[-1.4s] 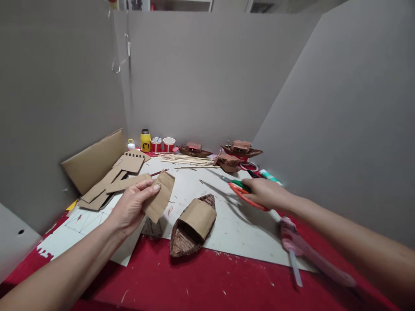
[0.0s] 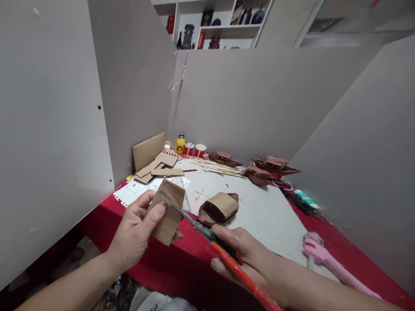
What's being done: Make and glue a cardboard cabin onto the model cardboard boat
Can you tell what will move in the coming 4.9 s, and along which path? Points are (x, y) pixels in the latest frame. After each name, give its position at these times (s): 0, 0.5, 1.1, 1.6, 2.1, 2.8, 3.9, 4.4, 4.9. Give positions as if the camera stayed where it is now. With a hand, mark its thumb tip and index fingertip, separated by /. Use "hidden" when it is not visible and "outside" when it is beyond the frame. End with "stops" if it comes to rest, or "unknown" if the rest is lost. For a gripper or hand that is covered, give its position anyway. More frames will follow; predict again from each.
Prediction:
scissors with green and orange handles: (217, 244) (207, 254) (194, 279) (207, 308) (267, 205) (265, 194) (246, 217) (225, 227) (254, 189)
small cardboard piece: (167, 212) (163, 231) (149, 271) (125, 301) (164, 207) (202, 182) (200, 190) (168, 210) (193, 175)
left hand: (167, 205)/(166, 204) (165, 223)/(167, 225) (153, 256)/(156, 263) (143, 284)/(141, 297) (170, 205)/(169, 201) (207, 177)/(204, 181) (204, 191)/(208, 191) (175, 212)/(175, 211) (187, 179)/(202, 165)
right hand: (209, 260)/(224, 258) (202, 278)/(219, 271) outside/(210, 295) outside (263, 205)/(275, 215) (260, 195)/(267, 199) (250, 223)/(263, 219) (231, 229)/(243, 226) (256, 189)/(264, 194)

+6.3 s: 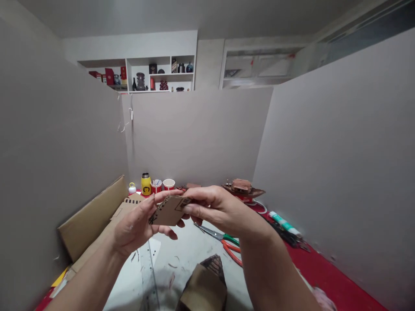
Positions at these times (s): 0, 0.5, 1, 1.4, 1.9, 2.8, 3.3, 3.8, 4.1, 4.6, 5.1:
small cardboard piece: (169, 211) (168, 197) (170, 201) (172, 202) (174, 203) (163, 201) (160, 199) (163, 201) (168, 205) (170, 214) (159, 202)
left hand: (160, 198)/(181, 195) (162, 208)/(166, 186) (169, 217)/(170, 187) (169, 217)/(169, 187) (172, 221)/(172, 189) (154, 188)/(168, 183) (153, 185)/(161, 183) (161, 188)/(165, 183) (166, 192)/(176, 188) (165, 194)/(181, 213) (151, 186)/(170, 193)
right hand: (182, 208)/(180, 216) (183, 197)/(186, 211) (178, 205)/(181, 218) (178, 206)/(182, 217) (183, 211)/(187, 219) (173, 219)/(168, 223) (174, 217)/(166, 225) (170, 216)/(167, 225) (173, 221)/(173, 231) (173, 218)/(178, 229) (173, 221)/(170, 216)

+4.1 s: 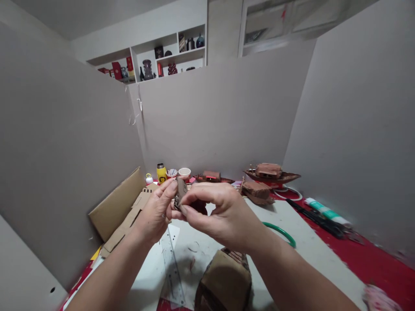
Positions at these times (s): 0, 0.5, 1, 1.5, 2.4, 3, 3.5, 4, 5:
small cardboard piece: (180, 194) (183, 202) (170, 191) (170, 191) (178, 193) (176, 194) (177, 197) (186, 198) (170, 195)
left hand: (178, 180)/(189, 176) (177, 183)/(195, 201) (163, 176)/(182, 181) (162, 173)/(182, 186) (185, 195)/(189, 187) (184, 197)/(185, 185) (181, 199)/(186, 184) (189, 208)/(193, 182) (153, 189)/(160, 179)
right hand: (186, 209)/(187, 220) (186, 207)/(191, 218) (186, 210)/(182, 204) (188, 206)/(185, 212) (196, 182)/(198, 190) (193, 185)/(193, 200) (193, 184)/(197, 200) (198, 187)/(203, 197) (187, 204)/(191, 216)

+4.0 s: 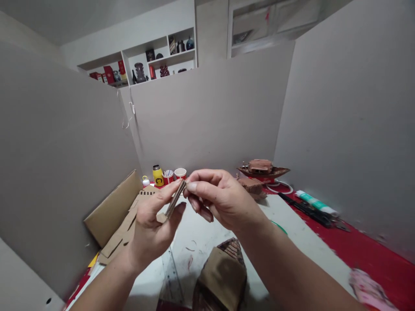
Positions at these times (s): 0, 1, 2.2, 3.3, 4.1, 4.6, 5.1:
small cardboard piece: (176, 199) (161, 196) (175, 194) (165, 191) (127, 170) (162, 270) outside
left hand: (180, 208)/(182, 183) (145, 191)/(151, 182) (164, 209)/(169, 201) (167, 199)/(171, 188) (121, 170)/(118, 167) (152, 262)/(154, 247) outside
right hand: (186, 187)/(191, 196) (176, 204)/(181, 215) (171, 206)/(177, 217) (172, 206)/(188, 220) outside (181, 267)/(182, 256) outside

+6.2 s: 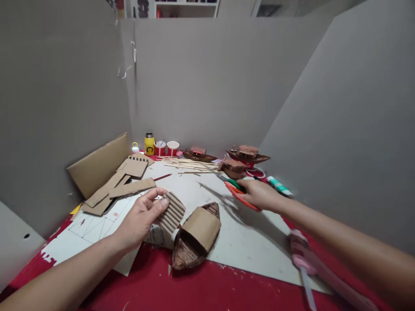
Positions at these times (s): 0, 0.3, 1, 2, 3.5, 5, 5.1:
scissors with green and orange handles: (232, 185) (233, 209) (217, 221) (192, 270) (238, 207) stops
small cardboard piece: (171, 213) (168, 213) (168, 216) (126, 300) (195, 251) (193, 236) (193, 234)
left hand: (171, 199)/(169, 199) (165, 202)/(166, 198) (164, 209)/(167, 203) (119, 282)/(124, 282) (189, 252)/(185, 245) (190, 207)/(200, 211) (189, 206)/(200, 211)
right hand: (232, 192)/(236, 193) (228, 224)/(233, 215) (216, 245)/(221, 228) (192, 295)/(208, 282) (231, 229)/(231, 223) (205, 243)/(204, 247) (205, 242)/(205, 248)

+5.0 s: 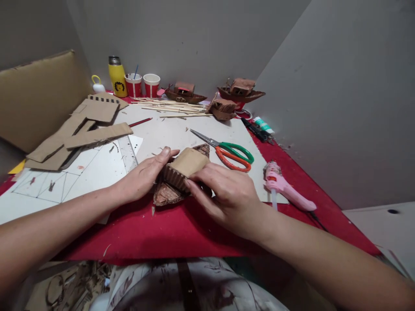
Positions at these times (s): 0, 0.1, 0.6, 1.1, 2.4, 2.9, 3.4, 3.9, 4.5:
small cardboard piece: (175, 179) (175, 177) (177, 180) (184, 184) (192, 180) (194, 179) (197, 177) (194, 178) (194, 180)
model cardboard boat with tan roof: (182, 175) (182, 175) (182, 175) (182, 175) (195, 171) (198, 169) (201, 168) (200, 169) (199, 172)
left hand: (171, 148)/(183, 153) (170, 146)/(183, 153) (171, 156)/(184, 160) (180, 169)/(182, 171) (200, 157)/(207, 148) (203, 158)/(208, 146) (198, 176)/(205, 139) (194, 184)/(202, 143) (198, 171)/(206, 145)
right hand: (189, 183)/(188, 187) (189, 182)/(188, 188) (189, 185)/(193, 195) (197, 187)/(206, 197) (206, 184)/(215, 182) (196, 185)/(207, 138) (203, 183)/(209, 134) (203, 182)/(209, 136) (203, 177)/(208, 137)

